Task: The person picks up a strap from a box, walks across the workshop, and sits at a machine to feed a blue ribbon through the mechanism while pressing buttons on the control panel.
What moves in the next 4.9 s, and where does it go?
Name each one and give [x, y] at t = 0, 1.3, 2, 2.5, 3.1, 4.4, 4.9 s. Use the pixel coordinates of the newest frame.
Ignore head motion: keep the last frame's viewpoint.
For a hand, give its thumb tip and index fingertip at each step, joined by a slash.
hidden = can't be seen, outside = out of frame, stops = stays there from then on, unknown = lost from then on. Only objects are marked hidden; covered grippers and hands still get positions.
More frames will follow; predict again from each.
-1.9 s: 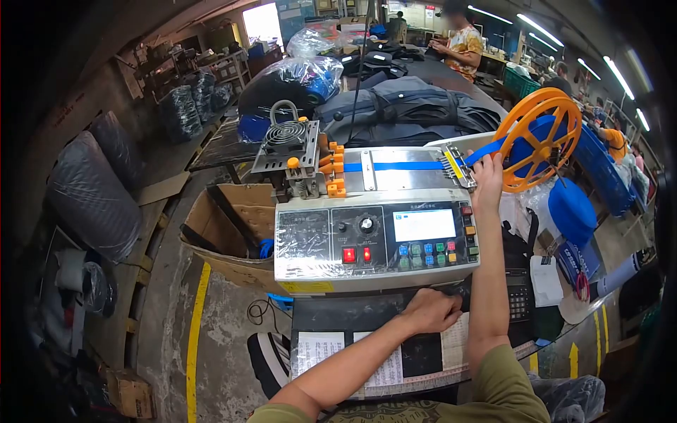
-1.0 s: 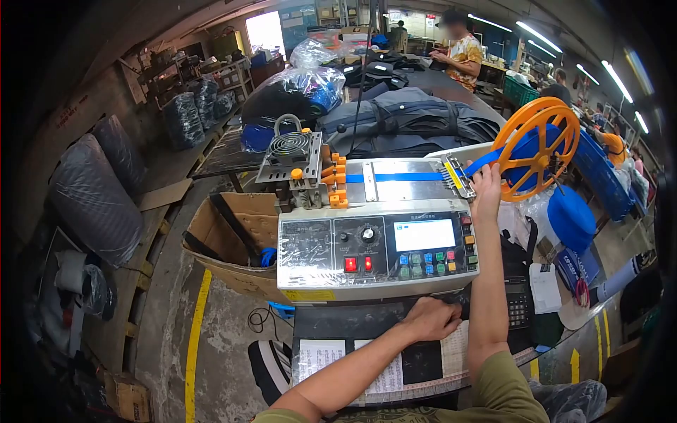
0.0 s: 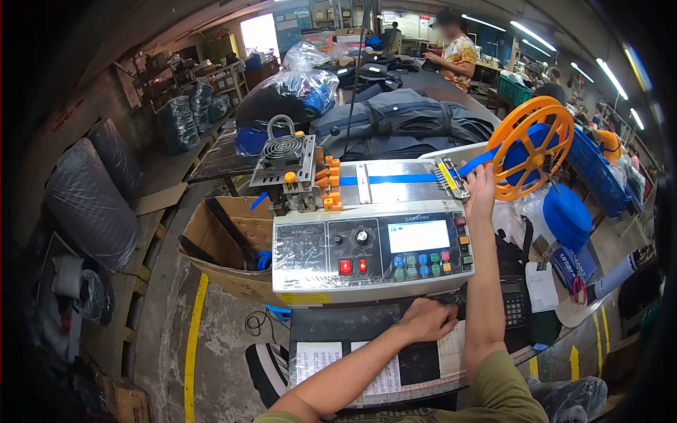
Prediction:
right hand: [493, 164]/[473, 159] [492, 164]/[474, 158] [491, 164]/[473, 158] [491, 164]/[472, 157] [491, 163]/[471, 158] [477, 164]/[456, 168] [477, 164]/[456, 167]

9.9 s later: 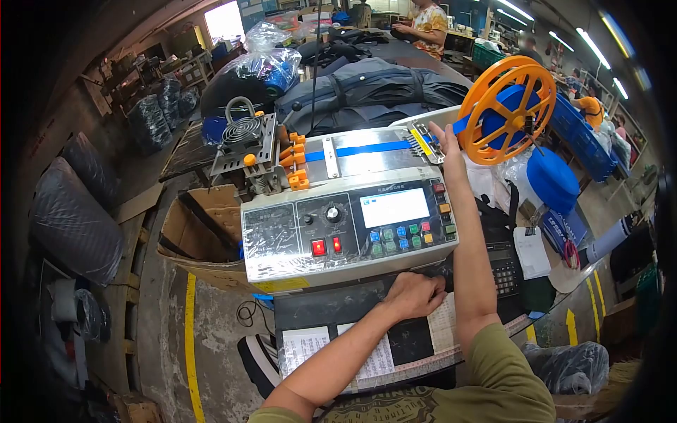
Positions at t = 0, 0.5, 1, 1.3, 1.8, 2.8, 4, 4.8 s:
left hand: [442, 294]/[437, 290] [442, 295]/[437, 291] [442, 294]/[437, 290] [443, 294]/[436, 290] [443, 294]/[437, 290] [443, 294]/[438, 290] [251, 256]/[241, 255] [182, 240]/[179, 230]

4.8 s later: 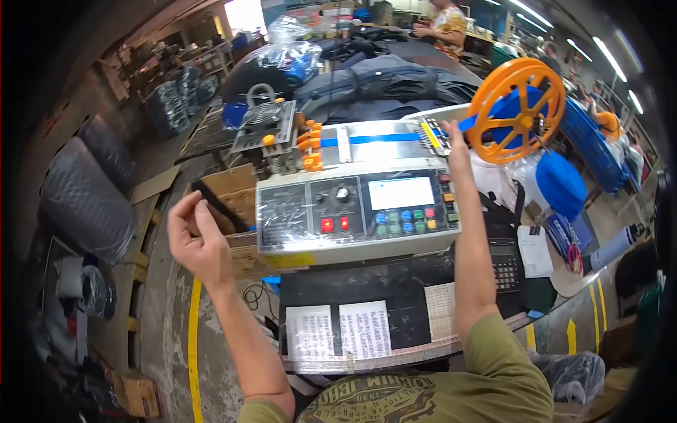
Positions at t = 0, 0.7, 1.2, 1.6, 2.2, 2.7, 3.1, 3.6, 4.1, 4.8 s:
left hand: [201, 205]/[200, 196] [464, 307]/[493, 256] [452, 297]/[481, 259] [462, 293]/[487, 273] [470, 266]/[478, 253] [474, 255]/[482, 243] [468, 255]/[477, 243] [474, 252]/[479, 243] [458, 269]/[474, 252] [474, 253]/[478, 243]

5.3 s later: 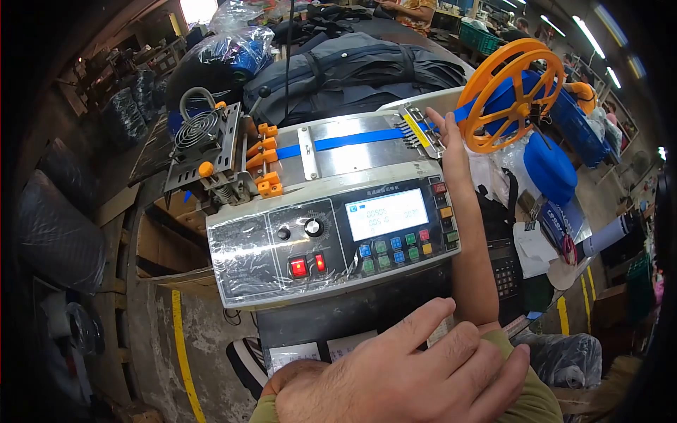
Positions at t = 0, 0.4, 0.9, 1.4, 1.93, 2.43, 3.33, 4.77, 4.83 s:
left hand: [484, 372]/[509, 349] [485, 370]/[505, 348] [481, 368]/[503, 345] [481, 368]/[503, 347] [505, 351]/[518, 346] [483, 372]/[507, 350] [506, 354]/[522, 345] [486, 365]/[504, 348] [480, 369]/[501, 347]

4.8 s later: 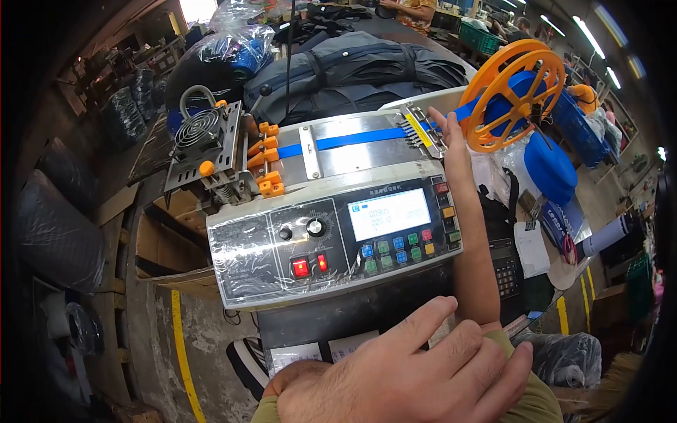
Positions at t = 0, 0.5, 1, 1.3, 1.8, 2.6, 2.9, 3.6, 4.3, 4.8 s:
left hand: [486, 369]/[506, 347] [487, 371]/[507, 350] [489, 371]/[507, 351] [501, 354]/[518, 347] [502, 354]/[519, 345] [501, 352]/[519, 344] [493, 368]/[512, 352] [505, 355]/[520, 346] [503, 352]/[519, 345] [452, 388]/[470, 368]

